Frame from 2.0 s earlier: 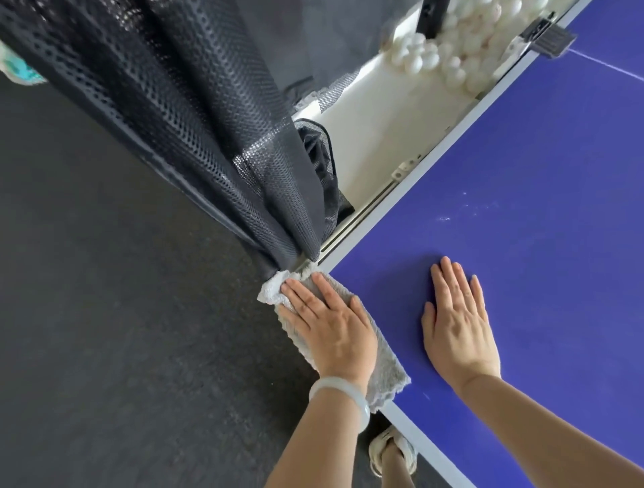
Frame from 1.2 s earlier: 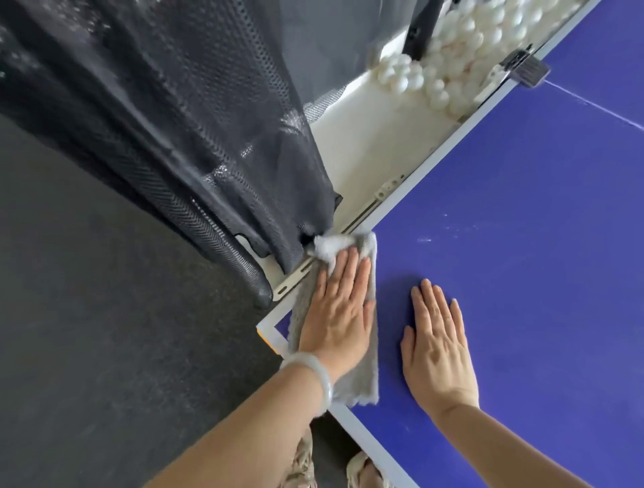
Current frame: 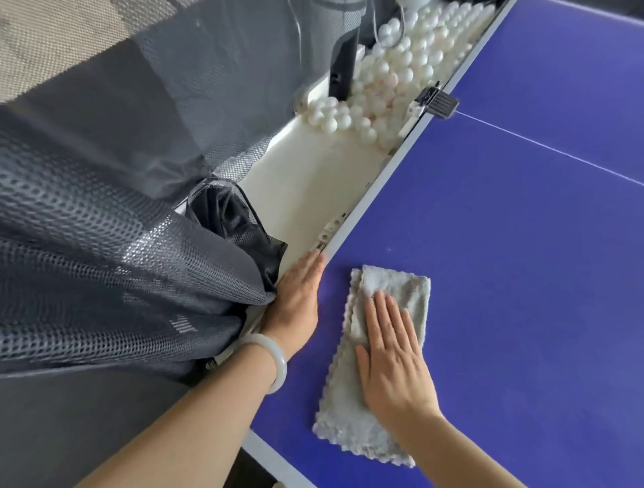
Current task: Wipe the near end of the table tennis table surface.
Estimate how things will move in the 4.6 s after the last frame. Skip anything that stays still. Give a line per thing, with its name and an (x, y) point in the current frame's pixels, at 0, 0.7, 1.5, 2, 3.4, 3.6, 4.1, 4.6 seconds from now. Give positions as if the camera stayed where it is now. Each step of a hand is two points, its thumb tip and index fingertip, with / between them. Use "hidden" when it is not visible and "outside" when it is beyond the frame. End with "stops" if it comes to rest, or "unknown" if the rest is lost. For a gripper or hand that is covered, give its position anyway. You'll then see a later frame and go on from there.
grey cleaning cloth: (374, 362) (371, 271) (464, 286) (493, 336) (422, 236) (430, 201) (436, 193) (457, 200)
left hand: (306, 283)/(319, 254) (322, 259)/(317, 238) (315, 261)/(314, 241) (310, 275)/(322, 237) (393, 235)/(377, 219) (386, 239)/(375, 224) (383, 247)/(371, 227) (405, 193)/(394, 166)
right hand: (362, 342)/(375, 302) (341, 260)/(356, 227) (442, 261)/(453, 233) (469, 316)/(477, 279) (396, 235)/(371, 215) (401, 187)/(394, 165) (406, 181)/(403, 159) (431, 189)/(429, 166)

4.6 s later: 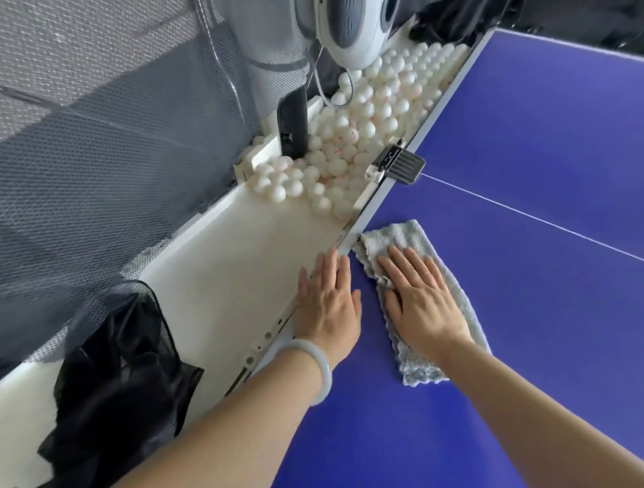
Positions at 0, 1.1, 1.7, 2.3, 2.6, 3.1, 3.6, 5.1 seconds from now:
grey cleaning cloth: (420, 300) (415, 218) (435, 208) (431, 217) (477, 246) (529, 286) (587, 296) (572, 428)
left hand: (355, 291)/(342, 254) (355, 289)/(343, 254) (355, 288)/(343, 255) (355, 288)/(343, 254) (355, 287)/(341, 252) (361, 293)/(357, 264) (473, 346)/(465, 301) (453, 338)/(460, 302)
right hand: (387, 286)/(386, 253) (387, 197)/(392, 185) (416, 191)/(431, 170) (408, 200)/(425, 178) (460, 226)/(484, 207) (504, 261)/(523, 238) (560, 269)/(574, 245) (550, 397)/(556, 354)

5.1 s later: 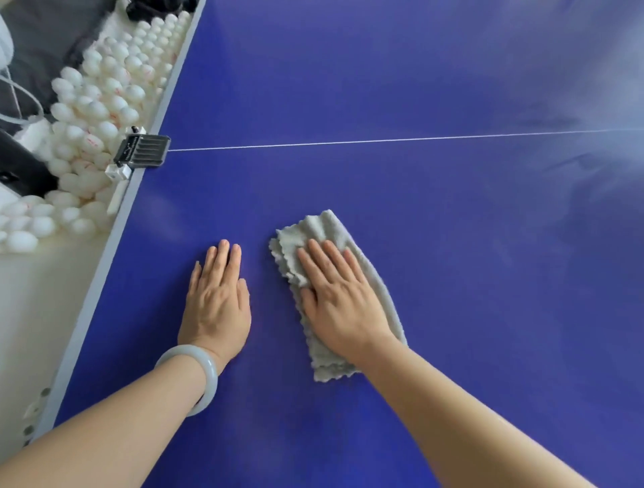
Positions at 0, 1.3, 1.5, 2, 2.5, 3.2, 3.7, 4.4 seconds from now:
grey cleaning cloth: (335, 294) (443, 373) (583, 319) (582, 359) (603, 302) (548, 228) (496, 193) (470, 186)
left hand: (235, 282)/(231, 248) (335, 322)/(317, 285) (336, 321)/(317, 285) (338, 322)/(316, 285) (449, 315)/(441, 277) (478, 280)/(459, 247) stops
right hand: (308, 282)/(308, 247) (407, 365)/(398, 318) (555, 296)/(563, 261) (554, 338)/(553, 299) (567, 286)/(570, 246) (519, 218)/(511, 187) (476, 184)/(473, 155) (454, 177)/(444, 153)

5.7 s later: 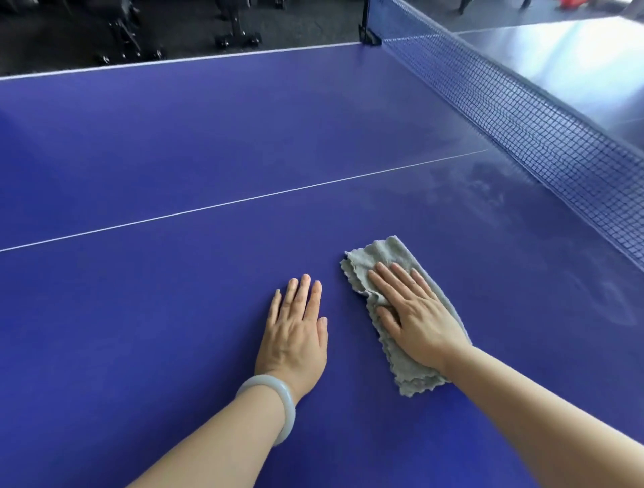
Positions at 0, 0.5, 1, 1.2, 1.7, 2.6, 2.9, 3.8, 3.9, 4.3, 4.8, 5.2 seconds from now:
grey cleaning cloth: (404, 313) (423, 288) (395, 350) (393, 346) (409, 263) (494, 216) (543, 265) outside outside outside outside outside
left hand: (322, 313)/(313, 277) (320, 315)/(314, 279) (320, 315)/(312, 278) (320, 316)/(313, 280) (366, 259)/(358, 229) (361, 258)/(352, 229) (362, 261)/(349, 236) (556, 381)/(520, 331) (552, 380)/(518, 332) (554, 381)/(518, 331) (529, 377)/(523, 338) outside/(456, 468)
right hand: (380, 304)/(374, 268) (403, 280)/(398, 253) (369, 343)/(375, 299) (367, 335)/(371, 291) (387, 252)/(392, 226) (479, 202)/(490, 185) (526, 250)/(541, 229) outside outside outside (635, 431)/(624, 387) outside

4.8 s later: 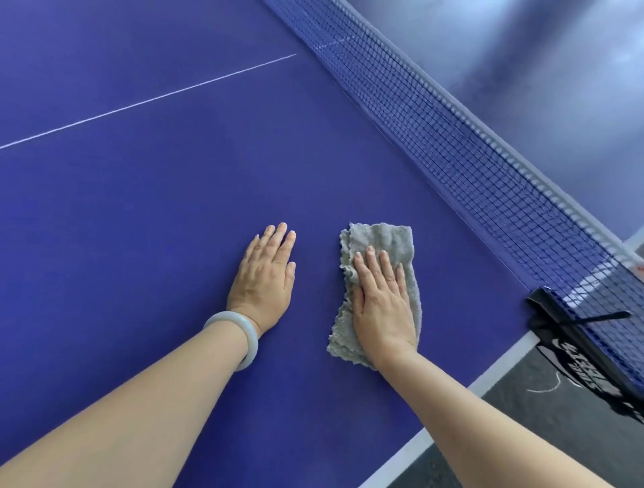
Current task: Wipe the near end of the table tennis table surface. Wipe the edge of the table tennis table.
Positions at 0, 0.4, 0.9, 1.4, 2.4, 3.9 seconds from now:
grey cleaning cloth: (376, 294) (283, 386) outside outside hidden hidden
left hand: (289, 261)/(289, 230) (196, 393)/(195, 344) outside outside unknown
right hand: (360, 281)/(360, 250) (264, 373)/(244, 356) outside/(225, 486) outside unknown

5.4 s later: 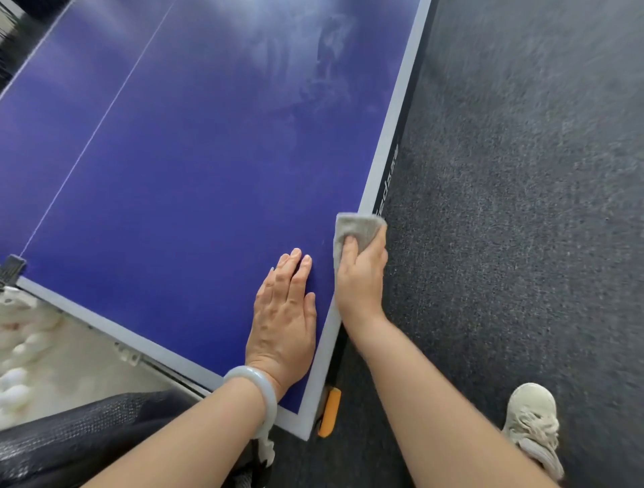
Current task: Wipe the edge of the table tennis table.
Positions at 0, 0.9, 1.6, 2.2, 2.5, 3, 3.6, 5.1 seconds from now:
grey cleaning cloth: (357, 239) (367, 210) (386, 145) (389, 128) (389, 125) (407, 88) (412, 60) (414, 62)
left hand: (310, 294)/(306, 258) (343, 180)/(344, 148) (343, 178)/(344, 143) (347, 178)/(348, 147) (356, 125)/(361, 106) (388, 84)/(395, 65) (382, 89)/(391, 70) (379, 39)/(393, 27)
right hand: (348, 236)/(380, 223) (360, 205)/(389, 198) (382, 139)/(401, 140) (389, 120)/(405, 125) (389, 114)/(408, 118) (411, 78)/(419, 83) (419, 51)/(426, 63) (408, 45)/(415, 67)

